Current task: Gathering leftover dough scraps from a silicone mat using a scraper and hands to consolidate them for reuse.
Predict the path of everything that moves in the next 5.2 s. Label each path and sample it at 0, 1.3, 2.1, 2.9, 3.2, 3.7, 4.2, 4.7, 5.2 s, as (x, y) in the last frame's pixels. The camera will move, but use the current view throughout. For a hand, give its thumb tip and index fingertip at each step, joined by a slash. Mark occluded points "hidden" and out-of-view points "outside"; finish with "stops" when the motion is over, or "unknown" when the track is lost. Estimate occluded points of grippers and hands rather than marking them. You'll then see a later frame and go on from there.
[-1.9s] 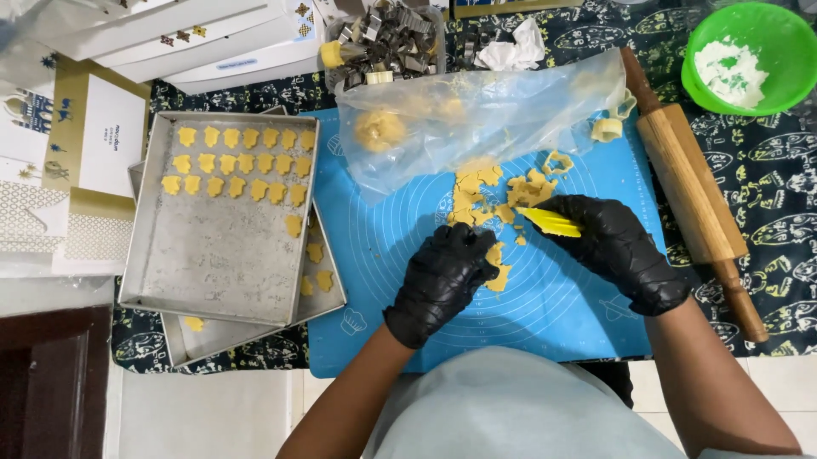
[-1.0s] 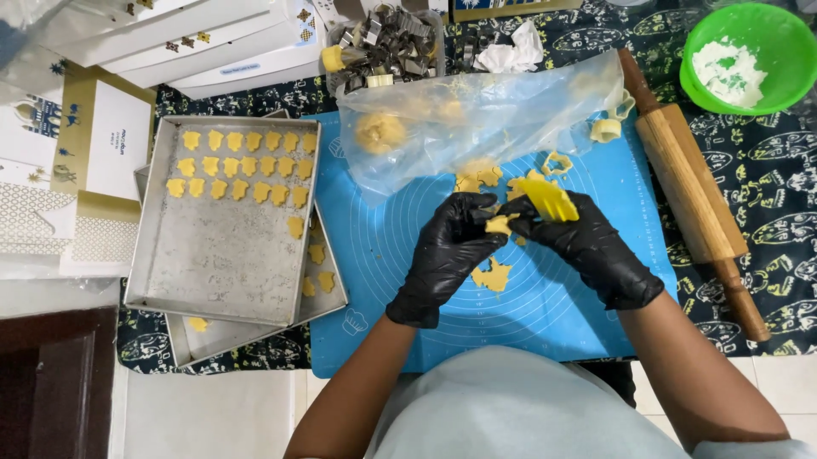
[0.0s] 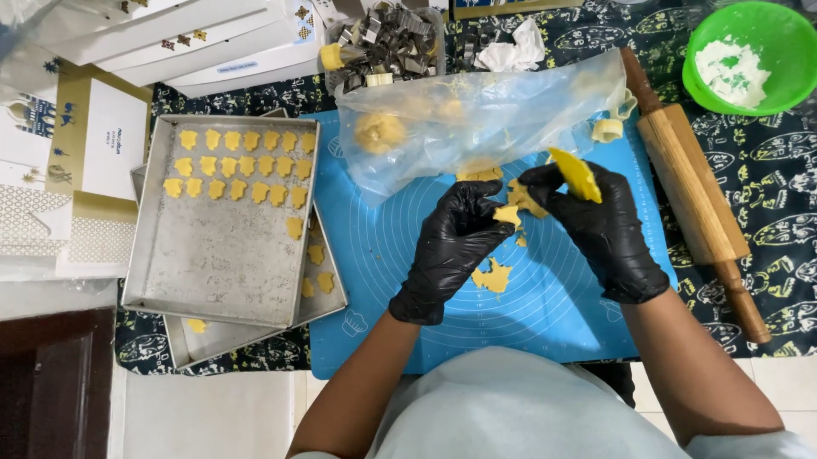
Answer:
yellow plastic spatula: (582, 182) (580, 225) (593, 220) (572, 246) (572, 229) (574, 229) (573, 226) (576, 206) (585, 187)
cut-out dough cookie: (507, 214) (505, 212) (505, 212) (507, 214) (510, 211) (510, 213) (517, 206) (517, 208) (522, 195)
left hand: (511, 232)/(496, 186) (489, 204)/(496, 191) (495, 207)/(495, 191) (498, 204)/(500, 189) (498, 204)/(498, 188) (499, 206)/(497, 190) (504, 213)/(500, 183) (508, 219)/(498, 178) (494, 222)/(500, 190)
right hand: (521, 189)/(528, 171) (517, 212)/(531, 193) (520, 210)/(556, 210) (540, 199)/(551, 176) (516, 215)/(520, 187) (522, 215)/(523, 184) (518, 224)/(533, 187) (519, 217)/(530, 190) (527, 201)/(542, 180)

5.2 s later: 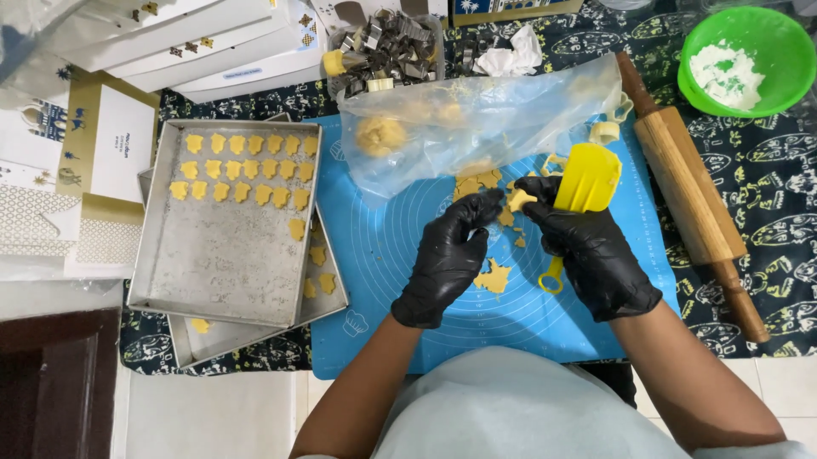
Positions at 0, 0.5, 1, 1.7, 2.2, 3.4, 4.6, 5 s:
yellow plastic spatula: (582, 191) (555, 211) (583, 207) (580, 208) (520, 226) (495, 226) (511, 214) (515, 209)
cut-out dough cookie: (520, 199) (472, 213) (271, 225) stops
left hand: (493, 226)/(499, 195) (477, 222)/(466, 196) (275, 223)/(270, 213) (265, 219)/(255, 203) (417, 248)/(417, 222) (437, 245)/(439, 196) (468, 212)/(452, 177) (461, 207)/(456, 186)
right hand: (525, 205)/(540, 185) (492, 209)/(511, 180) (515, 213)/(527, 182) (531, 199)/(536, 186) (516, 229)/(516, 197) (501, 221)/(499, 219) (507, 217)/(510, 200) (512, 211)/(515, 195)

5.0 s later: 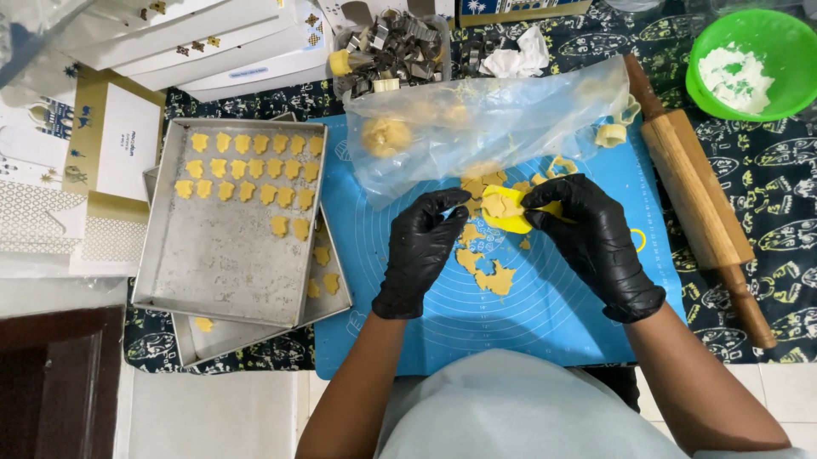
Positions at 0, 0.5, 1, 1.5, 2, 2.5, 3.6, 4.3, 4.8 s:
cut-out dough cookie: (494, 205) (492, 209) (495, 217) (491, 207) (491, 202) (490, 202) (308, 202) (258, 222) (261, 220)
left hand: (469, 208)/(464, 187) (486, 203)/(471, 178) (490, 200)/(464, 169) (483, 205)/(468, 181) (475, 203)/(462, 179) (493, 208)/(471, 180) (307, 211)/(280, 169) (239, 214)/(231, 198) (246, 218)/(242, 205)
right hand: (521, 214)/(523, 197) (519, 217)/(523, 198) (514, 222)/(516, 201) (525, 212)/(521, 193) (523, 209)/(522, 187) (520, 208)/(522, 189) (538, 215)/(534, 193) (547, 219)/(543, 196) (543, 220)/(541, 196)

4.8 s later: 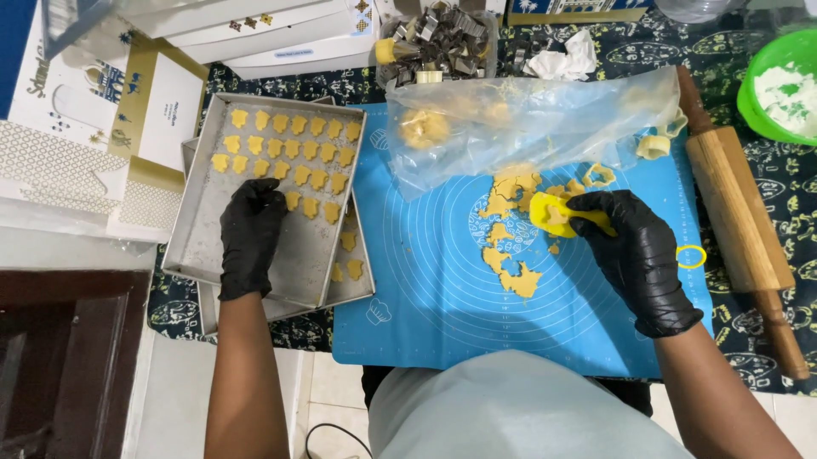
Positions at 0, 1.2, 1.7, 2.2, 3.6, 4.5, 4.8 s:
yellow plastic spatula: (571, 215) (581, 165) (565, 164) (546, 170) (568, 190) (569, 197) (577, 198)
cut-out dough cookie: hidden hidden hidden hidden (523, 189) (457, 195) (281, 196)
ragged patch of dough scraps: (514, 184) (514, 184) (514, 184) (515, 183) (544, 183) (547, 190) (555, 194)
left hand: (278, 197)/(275, 183) (480, 207)/(490, 167) (484, 202)/(492, 161) (478, 203)/(490, 162) (502, 200)/(498, 165) (462, 203)/(440, 157) (275, 198)/(256, 175)
right hand: (575, 224)/(577, 200) (587, 160)/(584, 143) (570, 154)/(568, 138) (538, 160)/(537, 151) (567, 183)/(563, 162) (573, 189)/(568, 167) (589, 195)/(576, 175)

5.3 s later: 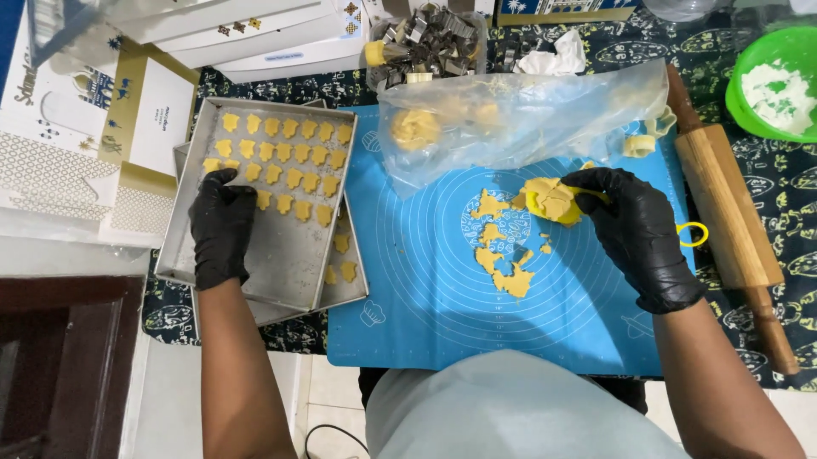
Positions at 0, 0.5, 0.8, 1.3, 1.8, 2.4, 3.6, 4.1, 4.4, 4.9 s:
yellow plastic spatula: (573, 200) (568, 201) (568, 200) (539, 205) (537, 200) (544, 202) (543, 222) stops
cut-out dough cookie: hidden hidden hidden hidden hidden (522, 206) (441, 210) (511, 213) (516, 213) (520, 214)
ragged patch of dough scraps: (550, 196) (545, 196) (543, 197) (511, 203) (511, 195) (514, 192) (510, 208) hidden hidden hidden
left hand: (248, 193)/(236, 176) (265, 188)/(240, 179) (264, 175)/(237, 167) (502, 224)/(495, 192) (498, 227)/(492, 191) (506, 219)/(496, 195) (441, 220)/(430, 185) (506, 219)/(502, 185) (514, 218)/(504, 181) (521, 224)/(509, 183)
right hand: (587, 201)/(572, 178) (582, 198)/(566, 176) (576, 201)/(565, 179) (534, 208)/(533, 186) (543, 199)/(552, 196) (548, 201)/(546, 189) (545, 213)/(543, 194) (513, 224)/(516, 195) (530, 208)/(536, 186) (526, 219)/(529, 202)

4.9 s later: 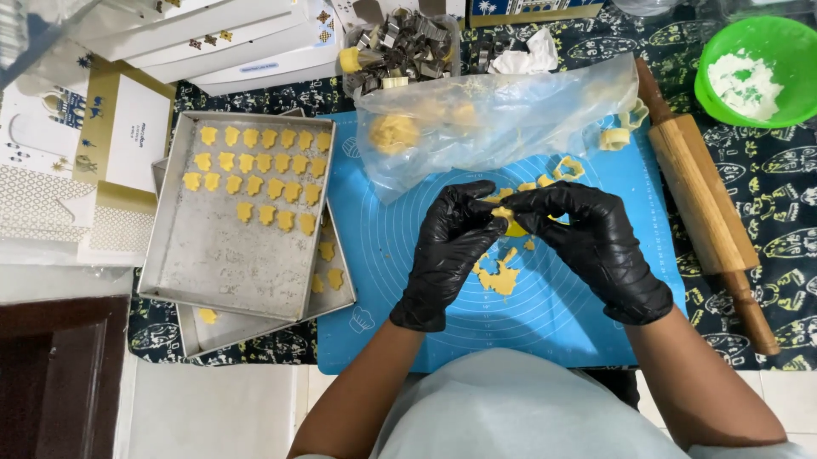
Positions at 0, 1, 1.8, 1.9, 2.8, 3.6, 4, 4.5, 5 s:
yellow plastic spatula: (521, 226) (521, 226) (521, 226) (521, 226) (521, 226) (542, 219) (559, 213) (613, 185) (587, 193)
cut-out dough cookie: (502, 212) (500, 204) (224, 182) (217, 196) (227, 205) stops
left hand: (504, 222)/(490, 182) (503, 208)/(487, 174) (228, 185)/(207, 174) (220, 197)/(211, 186) (228, 206)/(225, 192) (464, 233)/(467, 202) (495, 231)/(499, 190) (505, 311)/(464, 198) (513, 299)/(471, 193)
right hand: (509, 216)/(511, 199) (515, 240)/(523, 191) (613, 186)/(616, 143) (612, 190)/(615, 148) (601, 185)/(597, 161) (560, 234)/(555, 205) (584, 233)/(571, 207) (641, 220)/(644, 194) (603, 234)/(603, 201)

